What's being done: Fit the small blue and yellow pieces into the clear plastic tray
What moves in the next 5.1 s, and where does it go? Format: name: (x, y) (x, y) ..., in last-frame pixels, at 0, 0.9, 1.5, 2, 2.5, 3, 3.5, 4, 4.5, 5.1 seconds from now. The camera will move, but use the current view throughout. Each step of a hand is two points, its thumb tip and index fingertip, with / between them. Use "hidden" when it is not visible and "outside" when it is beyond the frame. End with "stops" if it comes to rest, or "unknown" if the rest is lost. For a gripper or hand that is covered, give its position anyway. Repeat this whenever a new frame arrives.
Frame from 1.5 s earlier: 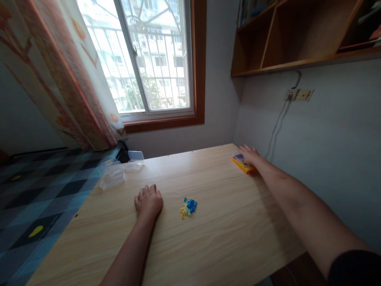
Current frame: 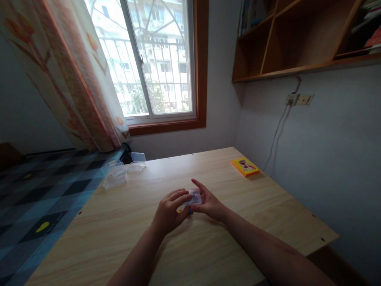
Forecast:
clear plastic hinged box: (191, 198) (190, 199) (189, 203) (185, 205) (192, 200) (197, 193) (197, 195) (204, 192) (200, 191) (192, 193)
bunch of small brown pieces: hidden (193, 197) (191, 201) (184, 206) (192, 198) (196, 191) (196, 195) (203, 188) (200, 190) (194, 197)
left hand: (189, 205)/(193, 198) (186, 202)/(189, 194) (185, 202)/(189, 197) (171, 186)/(176, 187) (169, 187)/(176, 184) (188, 203)/(184, 185) (191, 207)/(187, 185) (192, 211)/(186, 189) (200, 214)/(191, 195) (200, 210)/(191, 194)
right hand: (191, 211)/(191, 179) (193, 209)/(193, 178) (192, 213)/(192, 179) (194, 223)/(191, 180) (199, 212)/(194, 183) (201, 204)/(197, 180) (203, 188)/(197, 180) (208, 181)/(204, 175) (205, 186)/(198, 178) (198, 194)/(187, 185)

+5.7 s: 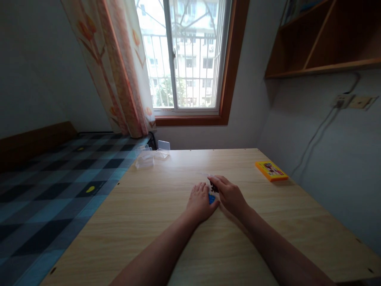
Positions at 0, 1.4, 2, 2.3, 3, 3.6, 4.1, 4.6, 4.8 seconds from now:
clear plastic hinged box: (210, 183) (215, 185) (212, 188) (215, 183) (219, 178) (171, 166) (165, 161) (164, 159) (163, 157)
left hand: (218, 201)/(210, 186) (220, 202)/(211, 187) (217, 199)/(214, 189) (216, 199)/(212, 187) (221, 201)/(222, 202) (173, 176)/(174, 175) (170, 171)/(166, 168) unknown
right hand: (219, 188)/(207, 178) (229, 189)/(216, 188) (226, 191)/(214, 192) (228, 189)/(216, 187) (230, 186)/(227, 171) (236, 180)/(230, 177) (236, 178)/(231, 176) (260, 167)/(259, 162) (271, 169)/(280, 166)

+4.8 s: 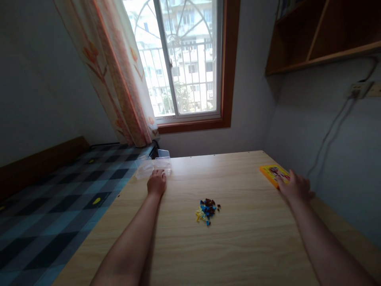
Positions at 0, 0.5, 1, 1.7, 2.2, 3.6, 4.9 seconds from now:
orange plastic case with picture lid: (277, 176) (272, 175) (220, 185) (214, 185) (217, 182) (209, 175) (198, 176)
bunch of small green pieces: hidden hidden hidden (213, 181) (215, 183) (210, 175) (196, 187)
left hand: (167, 174)/(164, 170) (179, 181)/(176, 177) (194, 181)/(191, 177) (203, 187)/(201, 184) (207, 192)/(204, 189) (196, 175)/(198, 175) unknown
right hand: (278, 174)/(289, 171) (266, 179)/(276, 172) (226, 194)/(222, 179) (222, 177)/(222, 169) (228, 176)/(231, 168) (216, 166)/(213, 163) (202, 172)/(198, 165)

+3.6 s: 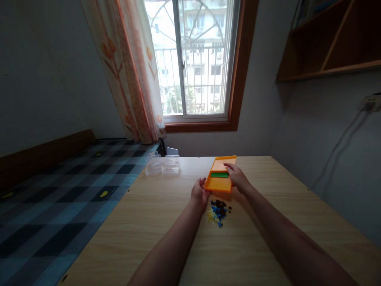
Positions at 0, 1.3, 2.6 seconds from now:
orange plastic case with picture lid: (220, 176) (211, 175) (197, 181)
bunch of small green pieces: (220, 176) (207, 186) hidden
right hand: (227, 167)/(223, 164) (214, 171)/(209, 165) (207, 188)/(198, 176)

